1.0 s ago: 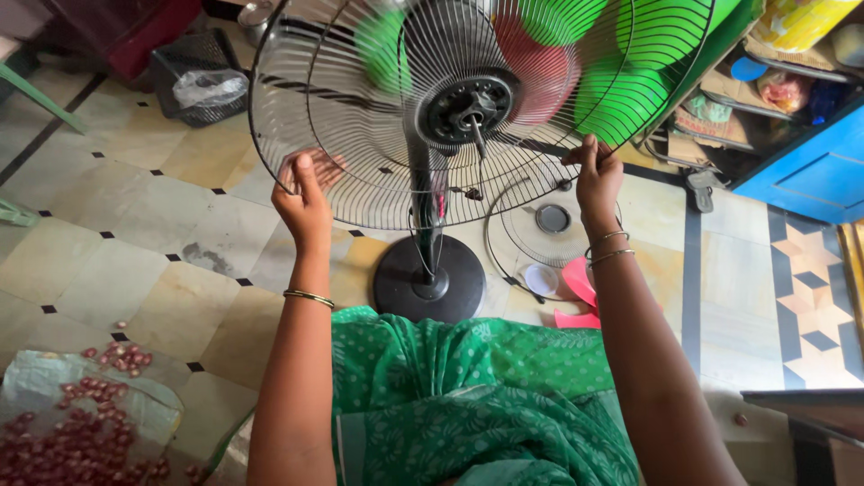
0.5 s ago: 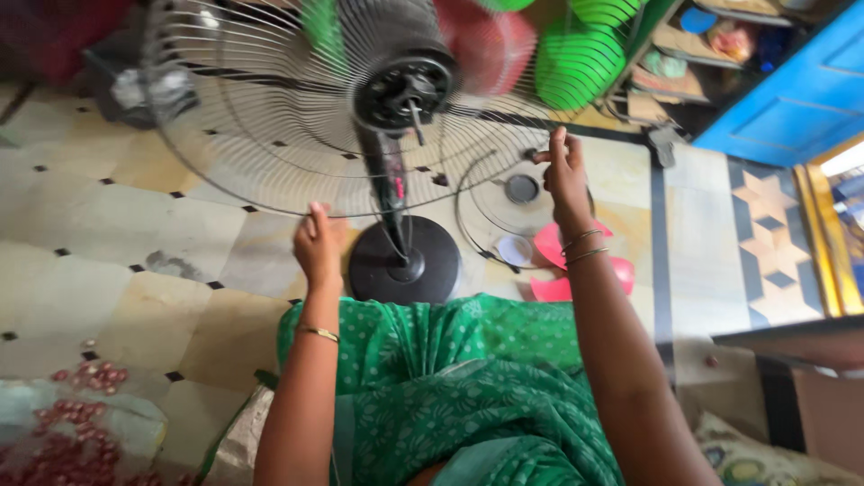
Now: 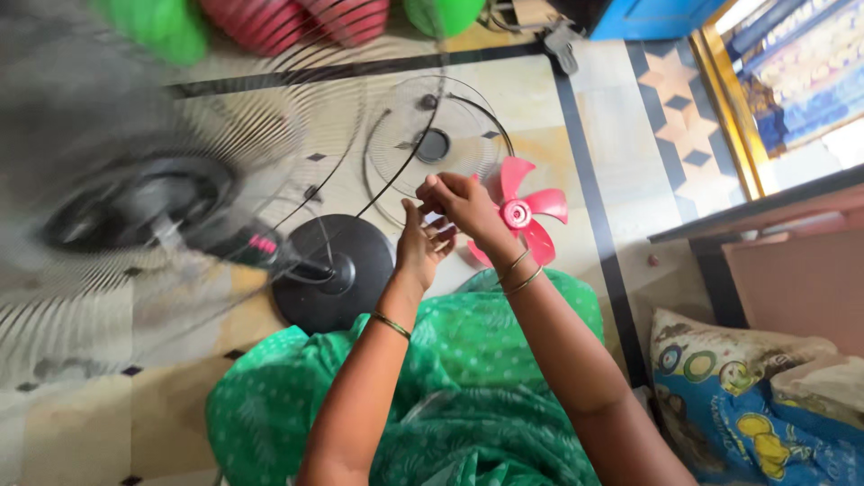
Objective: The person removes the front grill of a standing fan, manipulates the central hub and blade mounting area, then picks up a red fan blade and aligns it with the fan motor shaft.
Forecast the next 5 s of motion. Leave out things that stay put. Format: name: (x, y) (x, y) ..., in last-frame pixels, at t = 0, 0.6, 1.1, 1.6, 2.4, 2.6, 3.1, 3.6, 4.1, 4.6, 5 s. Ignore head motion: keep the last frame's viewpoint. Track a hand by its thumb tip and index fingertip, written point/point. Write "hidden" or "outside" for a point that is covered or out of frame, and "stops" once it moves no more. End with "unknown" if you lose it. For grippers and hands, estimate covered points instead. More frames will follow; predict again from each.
red fan blade: (516, 213) (484, 230) (499, 275) (502, 199) (482, 182) (441, 187) (409, 187) (401, 183) (431, 187) stops
black standing fan with rear grill: (142, 209) (142, 209) (142, 209) (142, 209) (142, 209) (142, 209) (142, 209) (371, 114) (381, 117) (370, 119) (368, 124)
left hand: (404, 200)/(437, 199) (358, 269)/(376, 269) (377, 291)/(387, 296) (381, 334)/(391, 350) (354, 284)/(371, 283) (254, 240)/(282, 239) (35, 131)/outside (134, 57)/(151, 70) (124, 64)/(150, 74) (139, 92)/(149, 73) (149, 99)/(153, 78)
right hand: (431, 181)/(427, 199) (461, 240)/(503, 204) (479, 289)/(509, 253) (479, 218)/(497, 205) (491, 230)/(502, 178) (418, 239)/(482, 162) (384, 218)/(442, 169) (372, 218)/(437, 149) (394, 227)/(470, 166) (405, 243)/(471, 188) (402, 239)/(470, 190)

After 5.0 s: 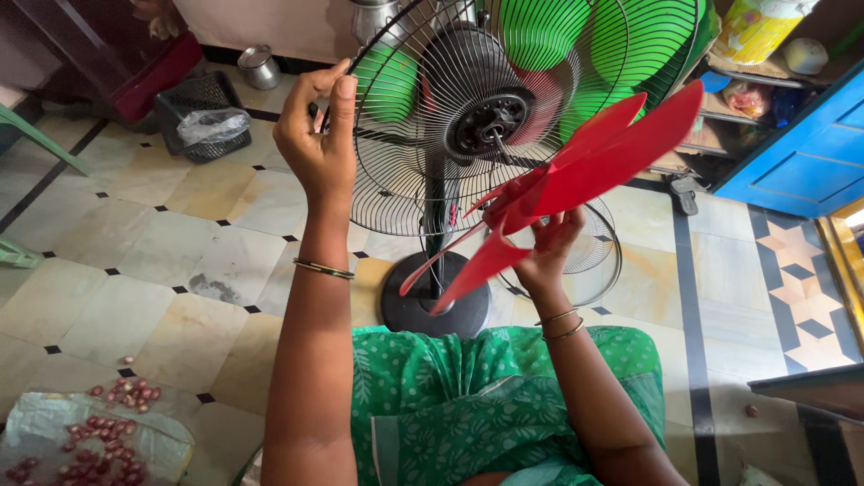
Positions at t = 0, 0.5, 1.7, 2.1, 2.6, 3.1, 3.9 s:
red fan blade: (527, 197) (523, 182) (510, 125) (515, 138) (512, 141) (509, 137) (499, 135)
black standing fan with rear grill: (487, 127) (489, 126) (501, 72) (476, 102) (486, 119) stops
left hand: (346, 82)/(345, 70) (345, 84)/(346, 78) (348, 53)/(358, 49) (356, 51)/(356, 48) (484, 145)/(451, 108) (485, 156)/(435, 103) (477, 157)/(397, 73)
right hand: (492, 238)/(565, 194) (489, 218)/(561, 169) (471, 154)/(550, 102) (497, 153)/(553, 131) (504, 154)/(541, 134) (530, 151)/(590, 100) (522, 149)/(566, 67)

